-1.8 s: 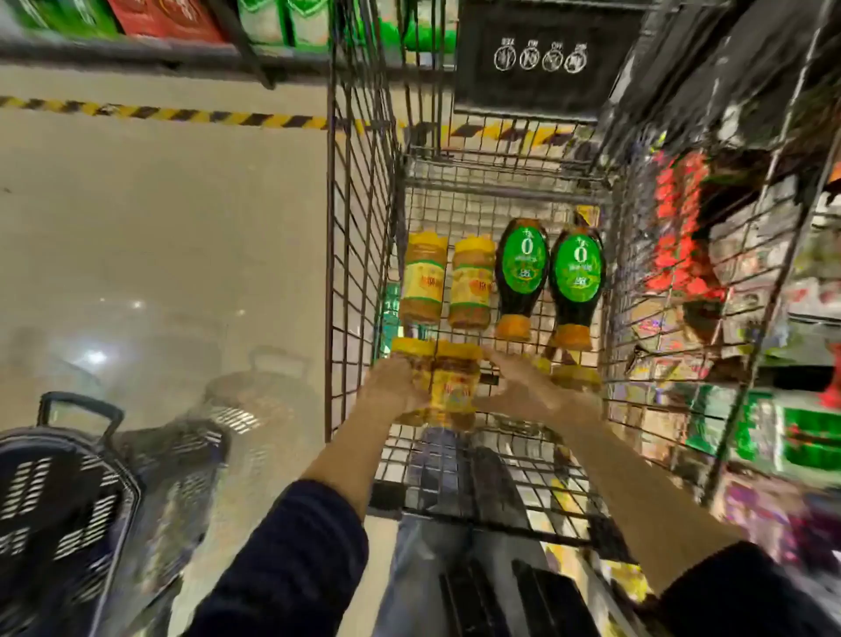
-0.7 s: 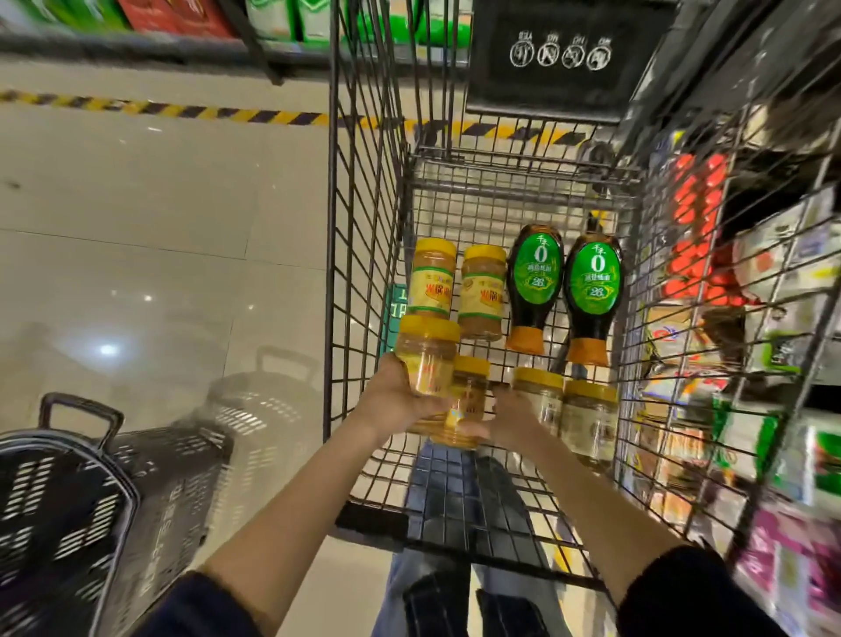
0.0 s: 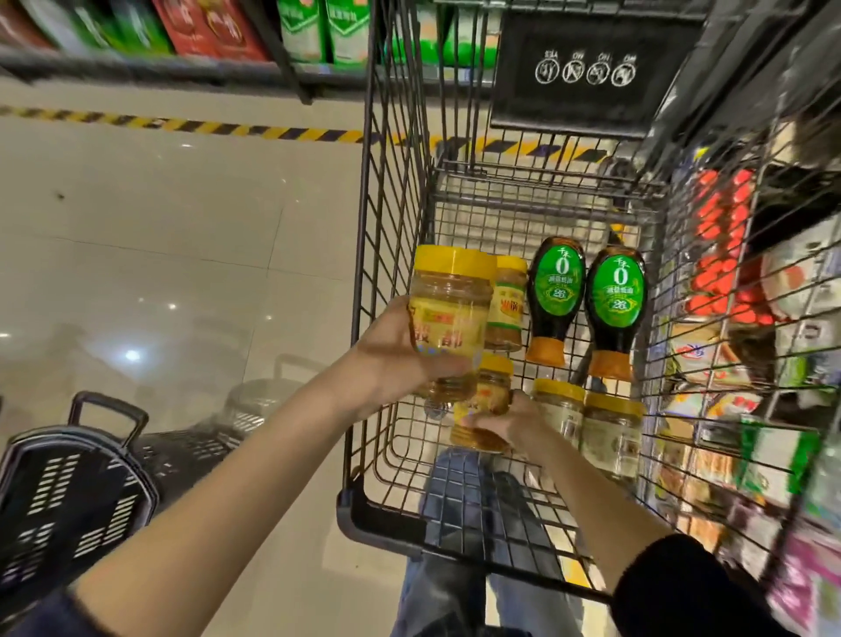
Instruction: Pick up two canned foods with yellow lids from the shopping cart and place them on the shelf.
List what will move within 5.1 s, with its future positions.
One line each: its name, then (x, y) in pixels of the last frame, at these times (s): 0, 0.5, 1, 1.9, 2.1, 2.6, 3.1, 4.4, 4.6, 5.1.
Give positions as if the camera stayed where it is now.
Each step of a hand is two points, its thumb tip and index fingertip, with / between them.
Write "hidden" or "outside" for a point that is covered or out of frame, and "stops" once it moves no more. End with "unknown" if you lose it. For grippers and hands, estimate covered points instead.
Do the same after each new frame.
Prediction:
yellow-lidded jar with yellow label: (449, 322) (508, 151) hidden hidden hidden hidden hidden hidden hidden hidden
yellow-lidded jar with yellow label: (482, 402) (669, 223) hidden hidden hidden hidden hidden hidden hidden hidden
left hand: (474, 364)/(468, 315) (559, 251)/(495, 114) unknown
right hand: (458, 422)/(485, 399) (663, 290)/(693, 201) unknown

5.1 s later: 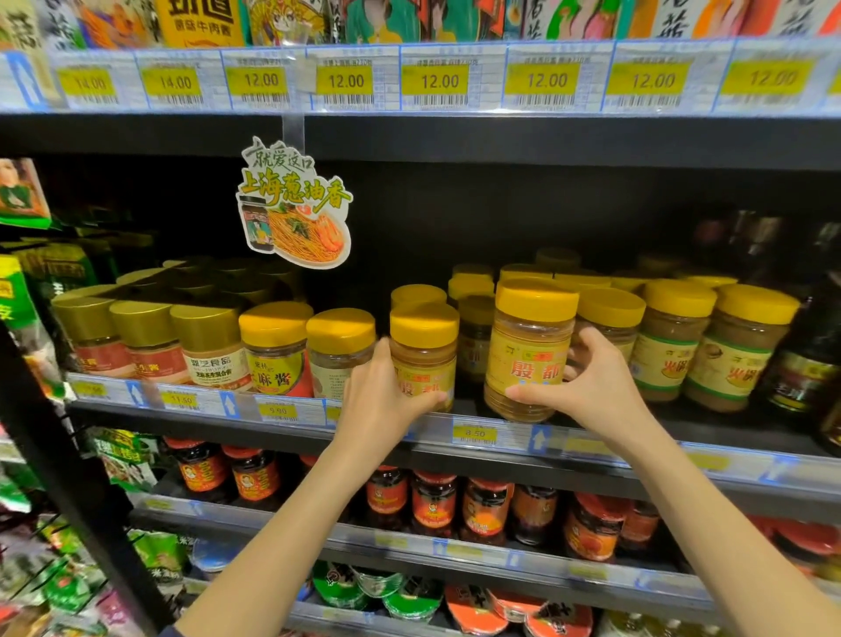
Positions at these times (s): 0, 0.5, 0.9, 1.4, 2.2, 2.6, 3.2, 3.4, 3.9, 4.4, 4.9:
yellow-lidded jar with yellow label: (530, 349) (519, 349) (517, 348) (517, 348) (484, 363) (482, 362) (477, 368) (477, 368) hidden hidden hidden
left hand: (450, 392)/(410, 349) (449, 375)/(403, 304) (536, 322)/(512, 272) (542, 311)/(520, 282) (505, 349)/(481, 304) (503, 349)/(484, 296) (244, 571)/(233, 474) outside unknown
right hand: (505, 392)/(538, 325) (496, 389)/(536, 322) (491, 389)/(531, 327) (497, 395)/(528, 332) (512, 465)/(522, 394) (514, 473)/(524, 403) (436, 550)/(408, 453) outside/(204, 543) outside outside outside

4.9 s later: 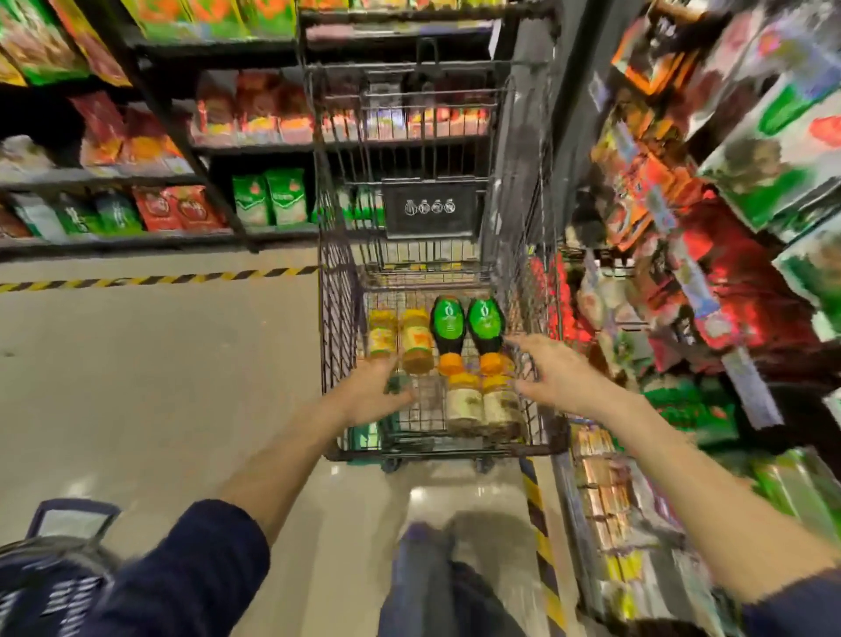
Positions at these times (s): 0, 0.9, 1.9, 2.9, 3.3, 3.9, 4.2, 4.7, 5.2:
yellow-lidded jar with beige label: (464, 403) (465, 400) (428, 379) (415, 324) (480, 170) hidden hidden hidden hidden
yellow-lidded jar with beige label: (499, 406) (497, 398) (496, 408) (482, 334) (599, 191) hidden hidden hidden hidden
left hand: (421, 393)/(408, 362) (491, 409)/(453, 384) (436, 394)/(422, 368) (442, 340)/(403, 313) (500, 216)/(471, 126) unknown
right hand: (506, 380)/(506, 333) (486, 389)/(488, 372) (491, 415)/(507, 394) (465, 352)/(482, 325) (585, 251)/(616, 172) unknown

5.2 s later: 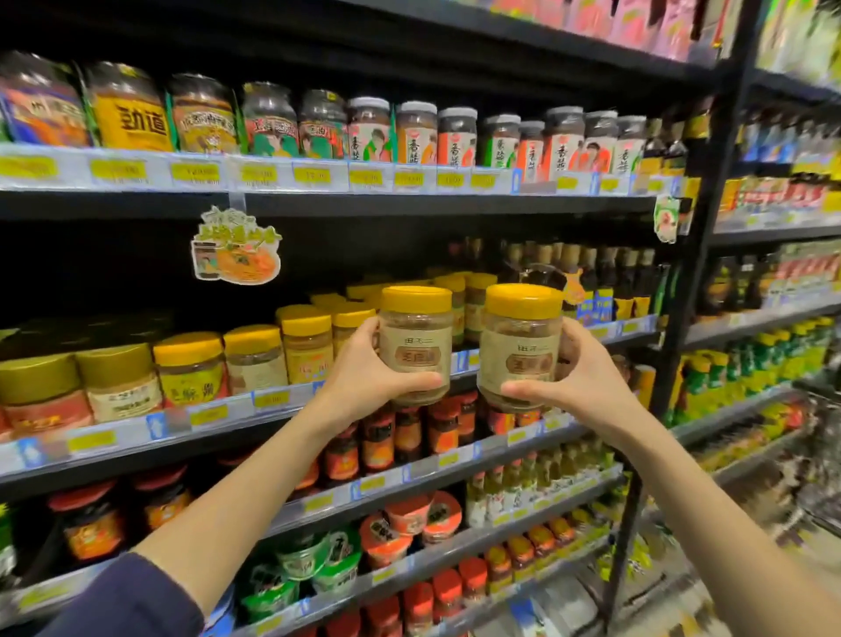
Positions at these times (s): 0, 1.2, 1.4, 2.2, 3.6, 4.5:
yellow-lidded jar with beige label: (520, 347) (472, 302) (471, 303) (466, 314) (461, 306) (445, 320)
left hand: (445, 378)/(409, 322) (435, 355)/(426, 341) (437, 356)/(406, 339) (432, 356)/(396, 303) (463, 289)/(437, 266) (452, 303)/(429, 282)
right hand: (502, 390)/(523, 324) (468, 330)/(468, 290) (467, 332)/(467, 293) (465, 342)/(460, 305) (456, 333)/(453, 298) (478, 359)/(467, 320)

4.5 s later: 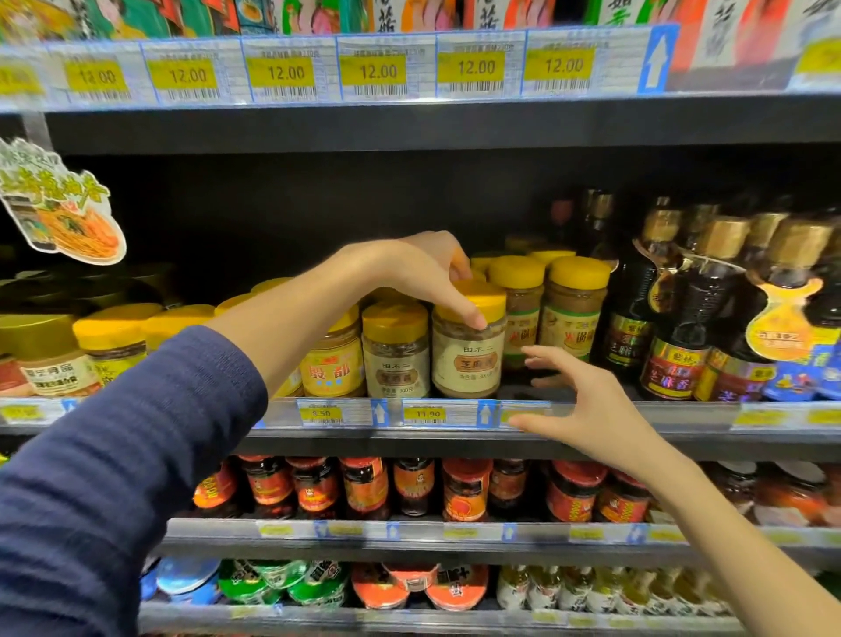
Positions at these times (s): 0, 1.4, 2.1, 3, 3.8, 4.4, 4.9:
left hand: (486, 315)/(472, 268) (437, 313)/(431, 273) unknown
right hand: (506, 424)/(514, 345) (498, 445)/(490, 378) outside outside outside outside outside

